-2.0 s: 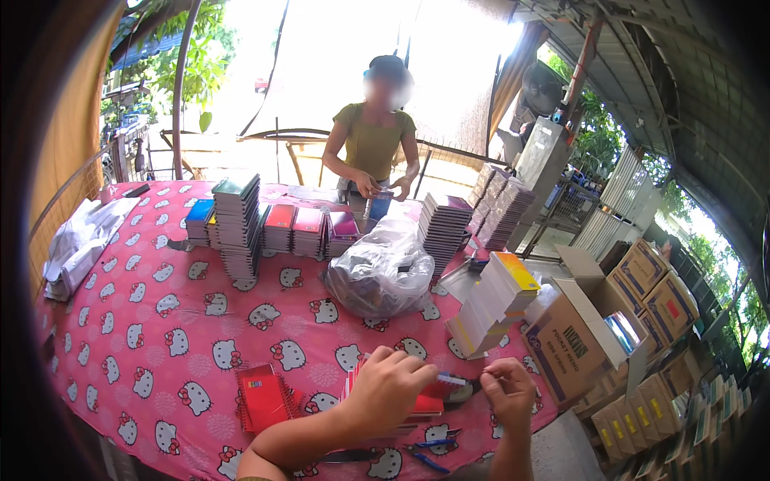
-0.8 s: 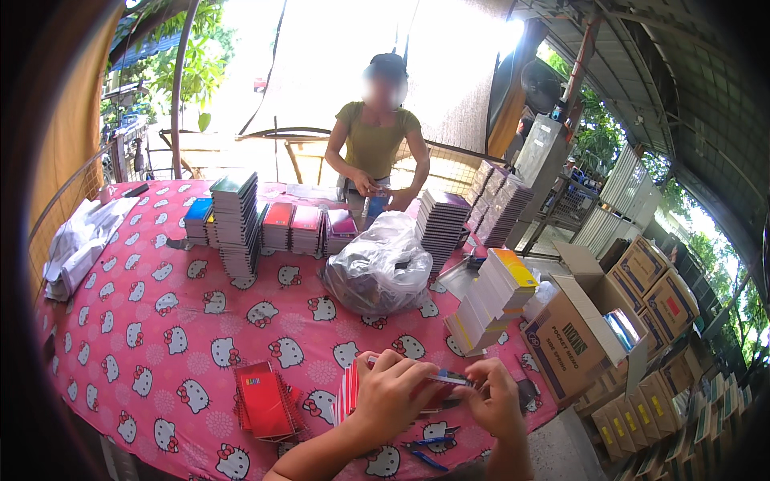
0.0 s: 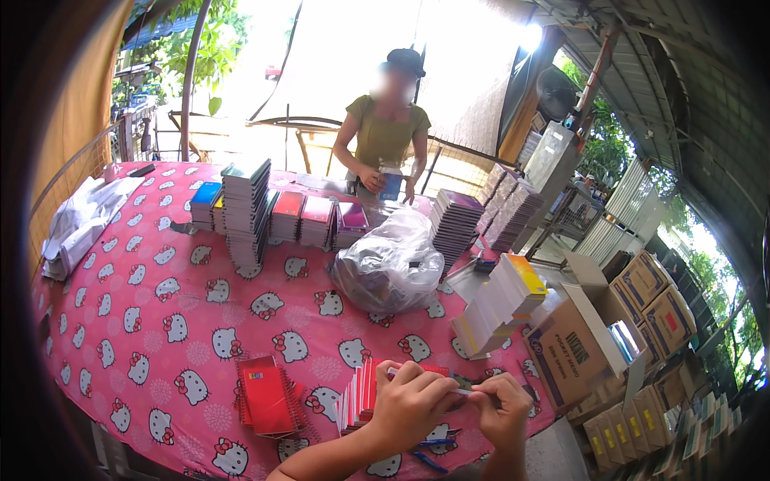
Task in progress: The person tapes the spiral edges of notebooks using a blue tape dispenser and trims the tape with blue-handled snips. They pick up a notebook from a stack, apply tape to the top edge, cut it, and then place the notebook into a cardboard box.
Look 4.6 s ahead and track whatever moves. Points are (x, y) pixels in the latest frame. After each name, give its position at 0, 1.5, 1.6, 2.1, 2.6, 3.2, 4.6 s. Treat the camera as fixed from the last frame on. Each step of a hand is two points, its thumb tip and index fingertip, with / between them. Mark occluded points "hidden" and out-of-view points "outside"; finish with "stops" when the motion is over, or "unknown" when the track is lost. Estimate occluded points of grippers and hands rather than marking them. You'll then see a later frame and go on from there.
blue slipper-shaped tool: (458, 387) (473, 364) (531, 367) (498, 378) (461, 375) (468, 391) (468, 391)
red spiral notebook: (436, 385) (434, 382) (445, 388) (431, 394) (425, 409) (425, 375) (411, 388)
left hand: (455, 395)/(452, 387) (461, 394)/(454, 357) (449, 386)/(443, 351) (412, 385)/(410, 365) (397, 382)/(405, 370) (411, 401)/(388, 388) (423, 425)/(427, 419)
right hand: (471, 391)/(478, 386) (479, 371)/(483, 352) (494, 364)/(498, 345) (482, 370)/(478, 350) (455, 371)/(459, 352) (445, 429)/(465, 404) (455, 454)/(436, 449)

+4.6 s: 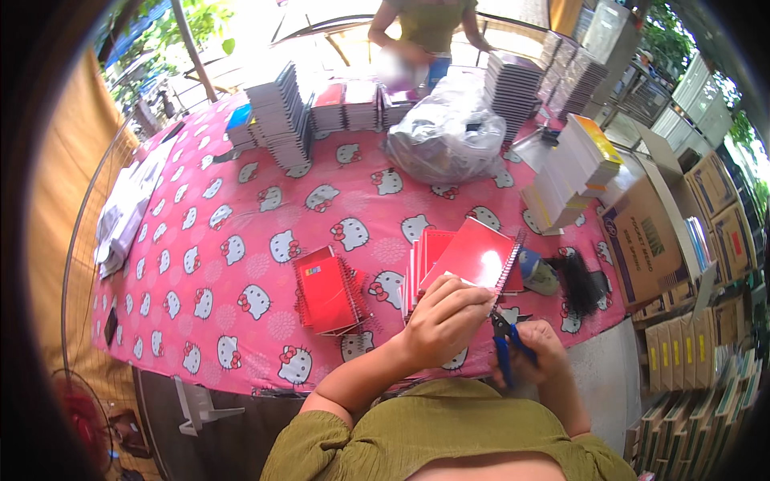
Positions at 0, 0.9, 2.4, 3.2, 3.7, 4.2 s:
blue slipper-shaped tool: (537, 273) (537, 273) (537, 273) (537, 273) (537, 273) (508, 271)
red spiral notebook: (472, 262) (349, 288) stops
red spiral notebook: (438, 250) (438, 250) (484, 252) (472, 258) (465, 261) (473, 256)
left hand: (486, 308)/(490, 302) (368, 241)/(354, 225) (505, 257)/(503, 246) (489, 265)/(491, 251) (486, 271)/(487, 256) (496, 266)/(487, 246)
right hand: (521, 347)/(501, 340) (558, 279)/(566, 273) (531, 266)/(539, 250) (515, 270)/(528, 261) (576, 226)/(573, 219) (521, 296)/(529, 276)

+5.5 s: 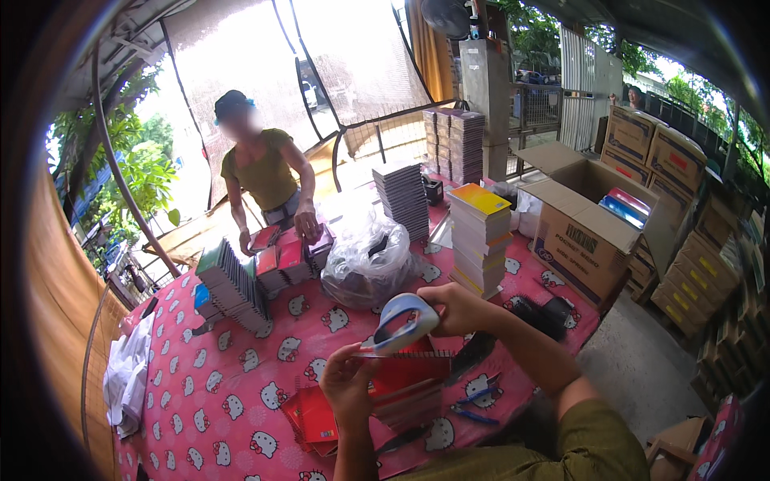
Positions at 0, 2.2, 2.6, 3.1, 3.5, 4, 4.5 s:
blue slipper-shaped tool: (403, 322) (436, 347) stops
blue-handled snips: (473, 406) (471, 410) (469, 416) (452, 408) (465, 408) (471, 415) (471, 415)
red spiral notebook: (403, 367) (376, 332) (398, 365) (396, 372) (312, 390) (316, 415) (308, 421)
left hand: (377, 361)/(358, 349) (378, 374)/(364, 365) (421, 394)/(408, 384) (421, 395)/(415, 385) (301, 400)/(282, 389) (339, 405)/(329, 387) (350, 349)/(345, 335)
right hand: (425, 333)/(420, 317) (477, 429)/(471, 402) (472, 430)/(472, 401) (465, 416)/(459, 399) (469, 419)/(467, 397) (499, 350)/(504, 336) (516, 332)/(518, 327)

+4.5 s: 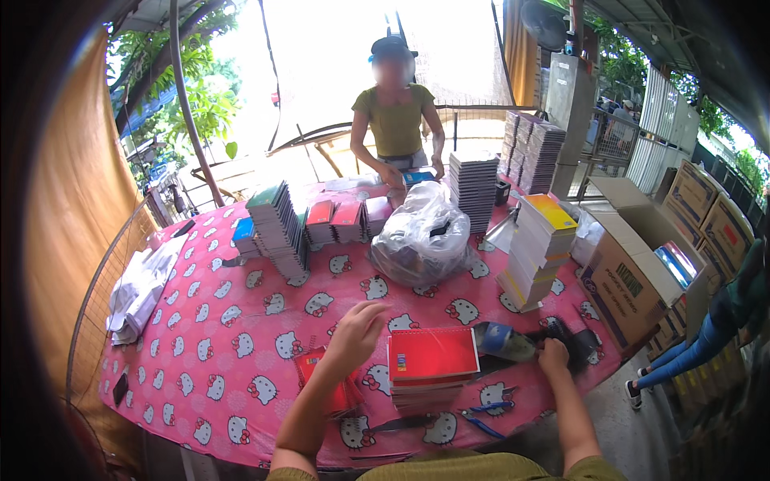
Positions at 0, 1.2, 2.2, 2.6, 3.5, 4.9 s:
red spiral notebook: (433, 352) (442, 350) (447, 348) (446, 350) (447, 351) (454, 352)
left hand: (388, 321)/(386, 305) (469, 361)/(465, 345) (469, 354)/(463, 342) (469, 353)/(461, 343) (461, 354)/(462, 343) (472, 356)/(455, 338)
right hand: (540, 351)/(543, 346) (493, 339)/(494, 335) (492, 346)/(489, 335) (490, 355)/(488, 342) (479, 353)/(491, 337) (509, 360)/(523, 333)

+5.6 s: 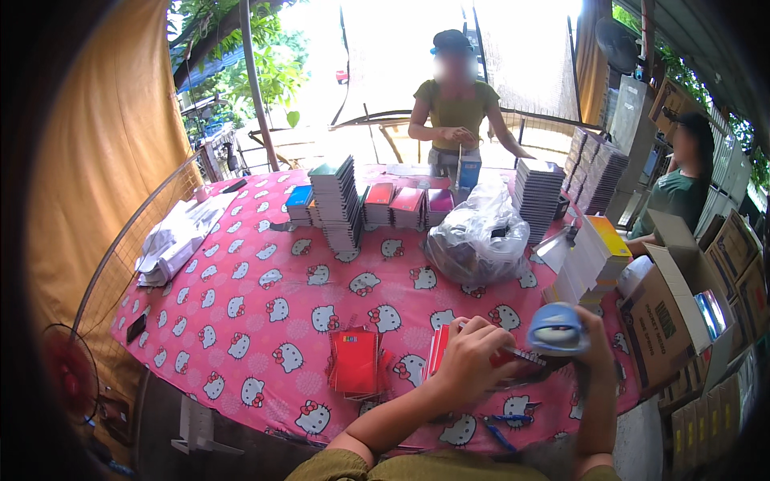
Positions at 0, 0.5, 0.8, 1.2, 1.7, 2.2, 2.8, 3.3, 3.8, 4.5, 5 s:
blue slipper-shaped tool: (557, 329) (535, 314) (555, 308) (516, 302) (539, 361) stops
blue-handled snips: (500, 428) (500, 428) (500, 428) (500, 428) (504, 422) (529, 408) (490, 428) (512, 422) (515, 414) stops
red spiral notebook: (499, 356) (495, 357) (495, 358) (493, 358) (479, 324) (484, 351) (481, 358) (355, 358) (362, 361) (364, 367) (364, 367)
red spiral notebook: hidden hidden hidden hidden (466, 354) (466, 354) (466, 354) (466, 354) (466, 354) (490, 356) (494, 346)
left hand: (516, 366)/(509, 345) (490, 349)/(481, 326) (469, 342)/(466, 319) (459, 346)/(461, 324) (485, 372)/(479, 366) (491, 392)/(477, 389) (487, 407)/(488, 404) (336, 361)/(334, 370) (335, 364)/(330, 377) (493, 345)/(489, 332) (497, 330)/(501, 318)
right hand: (554, 332)/(557, 321) (535, 323)/(535, 304) (515, 329)/(516, 309) (531, 319)/(536, 303) (498, 422)/(516, 397) (514, 427)/(527, 409) (530, 422)/(506, 430) (511, 423)/(520, 404) (556, 368)/(571, 351) (573, 359)/(582, 348) (553, 331)/(551, 332)

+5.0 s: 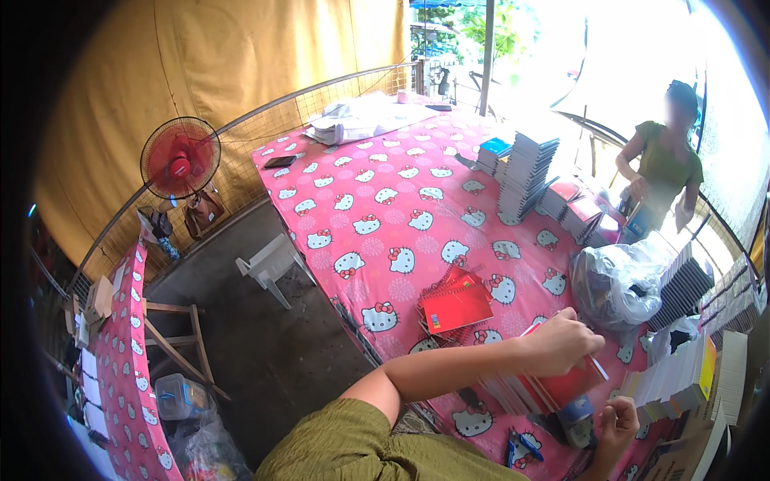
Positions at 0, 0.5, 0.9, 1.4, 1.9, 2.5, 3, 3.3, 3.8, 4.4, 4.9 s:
blue slipper-shaped tool: (576, 421) (576, 421) (576, 421) (576, 421) (576, 421) (574, 417) (655, 403) (641, 390) (620, 357) (629, 347) (567, 426)
red spiral notebook: (568, 370) (569, 367) (576, 370) (578, 371) (579, 372) (582, 376) (585, 381) (584, 381) (576, 380) (567, 376) (585, 332)
left hand: (578, 361)/(589, 354) (592, 389)/(588, 377) (595, 387)/(593, 376) (591, 386)/(590, 379) (591, 383)/(595, 376) (589, 380)/(595, 360) (588, 390)/(593, 369) (585, 390)/(593, 368) (579, 368)/(587, 336) (556, 348)/(567, 332) (580, 395)/(581, 388)
right hand: (610, 403)/(608, 403) (613, 387)/(609, 389) (605, 393)/(610, 391) (594, 392)/(610, 386) (605, 388)/(609, 390) (561, 430)/(592, 412) (625, 399)/(631, 392) (626, 391)/(638, 382) (618, 365)/(622, 356) (609, 358)/(618, 343) (554, 435)/(582, 417)

